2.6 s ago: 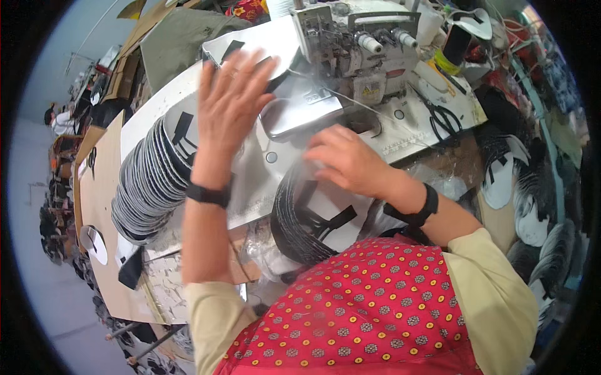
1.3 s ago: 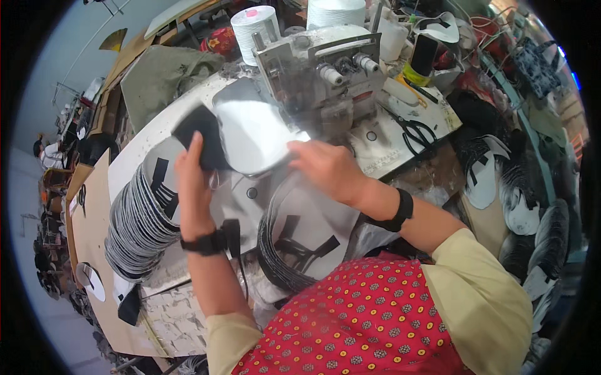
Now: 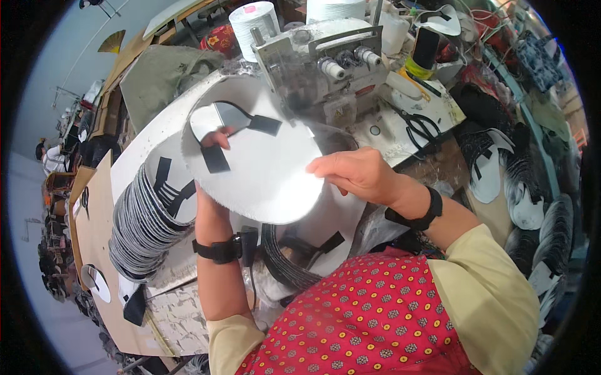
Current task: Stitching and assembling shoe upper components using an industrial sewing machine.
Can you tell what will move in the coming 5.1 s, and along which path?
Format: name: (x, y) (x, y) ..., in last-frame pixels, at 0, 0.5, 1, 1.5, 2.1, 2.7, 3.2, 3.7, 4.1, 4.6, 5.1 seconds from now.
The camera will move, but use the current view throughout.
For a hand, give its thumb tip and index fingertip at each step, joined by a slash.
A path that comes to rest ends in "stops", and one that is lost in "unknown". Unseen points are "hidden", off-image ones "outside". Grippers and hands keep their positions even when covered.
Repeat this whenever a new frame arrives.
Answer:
black and white shoe upper: (254, 155) (249, 152) (228, 103) (187, 162) (178, 167) (178, 167) (178, 167) (178, 167) (178, 167) (178, 167) hidden
black and white shoe upper: (321, 225) (321, 225) (321, 225) (317, 196) (249, 129) (244, 136) (273, 93) (253, 139) (253, 149) (205, 114) (188, 172)
left hand: (209, 151)/(226, 149) (220, 170)/(237, 182) (229, 126)/(199, 111) (199, 197)/(197, 190) (201, 124)/(211, 119) (266, 176)/(276, 168) (262, 157)/(244, 119) (193, 143)/(213, 135) (216, 171)/(235, 182) (235, 132)/(199, 116) (198, 212)/(202, 183)
right hand: (326, 175)/(320, 166) (309, 145)/(306, 131) (308, 201)/(302, 189) (361, 145)/(359, 121) (298, 152)/(296, 144) (306, 151)/(299, 140) (305, 154)/(300, 145) (315, 175)/(308, 166) (308, 150)/(303, 135) (304, 201)/(289, 191) (308, 202)/(294, 188)

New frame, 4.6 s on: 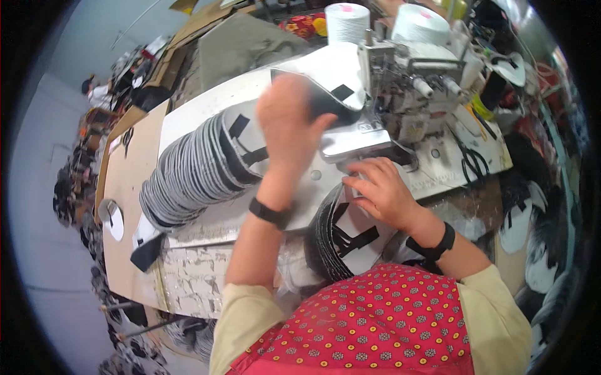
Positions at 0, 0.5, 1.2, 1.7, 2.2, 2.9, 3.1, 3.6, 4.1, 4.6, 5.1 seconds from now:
black and white shoe upper: (324, 84) (266, 135) (288, 123) (288, 123) (288, 123) (288, 123) (288, 123) (288, 123) (288, 123) hidden hidden
black and white shoe upper: (357, 230) (357, 230) (363, 196) (327, 110) (329, 128) (390, 141) (347, 144) (335, 124) (330, 88) (264, 122) (279, 118)
black and white shoe upper: hidden hidden hidden (368, 216) (368, 216) (368, 216) (368, 216) (368, 216) (368, 216) (396, 191) (331, 124)
left hand: (319, 114)/(295, 88) (252, 179)/(265, 154) (314, 180)/(315, 168) (288, 96)/(293, 99) (341, 173)/(347, 171) (339, 149)/(340, 118) (293, 122)/(312, 129) (278, 122)/(288, 131) (312, 112)/(291, 102) (265, 162)/(270, 149) (271, 112)/(295, 97)
right hand: (362, 197)/(354, 183) (366, 198)/(359, 181) (409, 144)/(396, 138) (372, 151)/(370, 143) (381, 147)/(380, 135) (383, 161)/(382, 146) (394, 173)/(389, 164) (380, 150)/(379, 136) (367, 189)/(361, 176) (436, 160)/(431, 150) (382, 133)/(375, 131)

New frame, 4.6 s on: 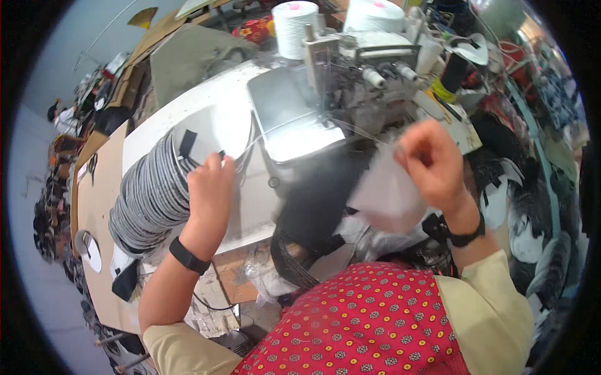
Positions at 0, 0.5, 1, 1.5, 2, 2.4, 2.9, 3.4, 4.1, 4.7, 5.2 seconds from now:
black and white shoe upper: (352, 192) (279, 130) (278, 140) (275, 88) (306, 150) (275, 111) (285, 131) (240, 99) (209, 141) stops
black and white shoe upper: hidden (329, 223) (329, 223) (329, 223) (329, 223) (329, 223) (329, 223) (329, 223) (299, 138) (279, 113) (280, 143)
left hand: (221, 176)/(225, 162) (218, 125)/(240, 106) (264, 176)/(275, 187) (273, 161)/(263, 136) (275, 138)/(276, 136) (217, 112)/(236, 111) (299, 167)/(301, 172) (226, 137)/(246, 122) (254, 154)/(266, 164) (226, 92)/(237, 94) (296, 176)/(297, 187)
right hand: (394, 153)/(388, 143) (336, 131)/(329, 129) (337, 149)/(337, 134) (331, 154)/(332, 146) (350, 166)/(346, 155) (335, 159)/(333, 147) (344, 164)/(350, 154) (317, 212)/(316, 207) (338, 127)/(328, 135) (329, 128)/(329, 133) (336, 152)/(331, 135)

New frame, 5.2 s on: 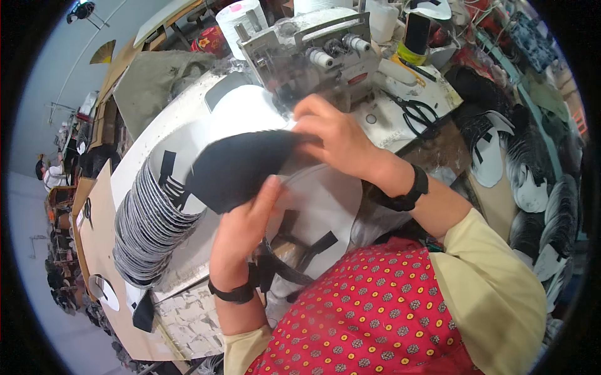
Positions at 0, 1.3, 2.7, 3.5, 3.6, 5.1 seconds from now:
black and white shoe upper: (244, 150) (243, 132) (183, 157) (167, 177) stops
black and white shoe upper: (315, 220) (315, 220) (294, 238) (246, 129) (242, 124) (250, 151)
left hand: (268, 179)/(273, 188) (183, 141)/(206, 135) (208, 200)/(212, 173) (197, 134)/(211, 117) (203, 127)/(212, 117) (207, 142)/(231, 152)
right hand: (304, 145)/(294, 129) (312, 159)/(305, 152) (315, 213)/(313, 205) (298, 125)/(293, 124) (299, 130)/(294, 129) (326, 167)/(317, 161)

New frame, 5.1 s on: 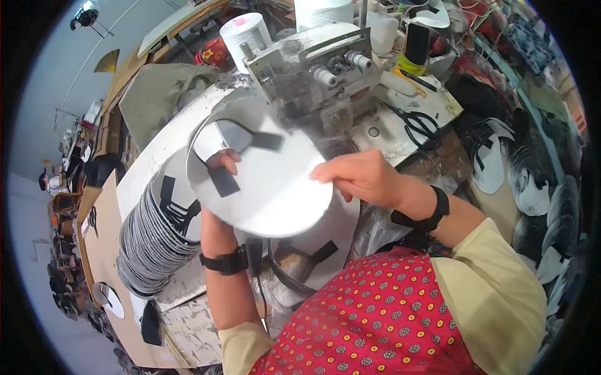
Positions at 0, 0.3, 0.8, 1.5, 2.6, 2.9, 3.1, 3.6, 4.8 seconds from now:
black and white shoe upper: (258, 169) (239, 136) (244, 149) (187, 171) (186, 188) stops
black and white shoe upper: (315, 244) (315, 244) (315, 244) (315, 244) (242, 154) (246, 164) (246, 142) (295, 152) (229, 134)
left hand: (214, 157)/(238, 167) (189, 147)/(206, 138) (261, 176)/(277, 186) (204, 203)/(205, 188) (202, 162)/(214, 166) (271, 199)/(282, 189) (262, 191)/(273, 178) (269, 171)/(258, 144) (244, 160)/(220, 157)
right hand: (331, 181)/(322, 176) (310, 161)/(305, 152) (320, 177)/(320, 169) (304, 223)/(293, 210) (302, 171)/(298, 154) (305, 154)/(305, 144) (313, 176)/(312, 165) (313, 167)/(309, 157) (312, 202)/(308, 194)

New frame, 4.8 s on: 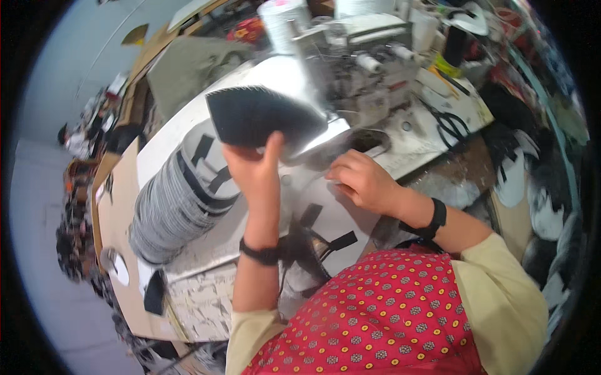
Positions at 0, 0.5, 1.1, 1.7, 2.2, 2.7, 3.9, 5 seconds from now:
black and white shoe upper: (265, 108) (213, 135) (212, 149) (212, 149) (212, 149) (212, 149) (212, 149) hidden
black and white shoe upper: (329, 220) (323, 236) (304, 131) (284, 140) (287, 95) (312, 150) (246, 90) (207, 149)
black and white shoe upper: hidden hidden (336, 216) (336, 216) (336, 216) (336, 216) (336, 216) (276, 113)
left hand: (276, 136)/(251, 131) (242, 176)/(245, 152) (249, 153)/(256, 151) (254, 160)/(268, 173) (284, 167)/(280, 146) (277, 140)/(283, 141) (282, 118)/(264, 90) (233, 114)/(240, 115)
right hand: (339, 188)/(336, 178) (334, 208)/(334, 195) (347, 128)/(335, 127) (343, 143)/(338, 131) (343, 152)/(342, 142) (355, 154)/(349, 144) (331, 199)/(323, 189) (329, 149)/(327, 136)

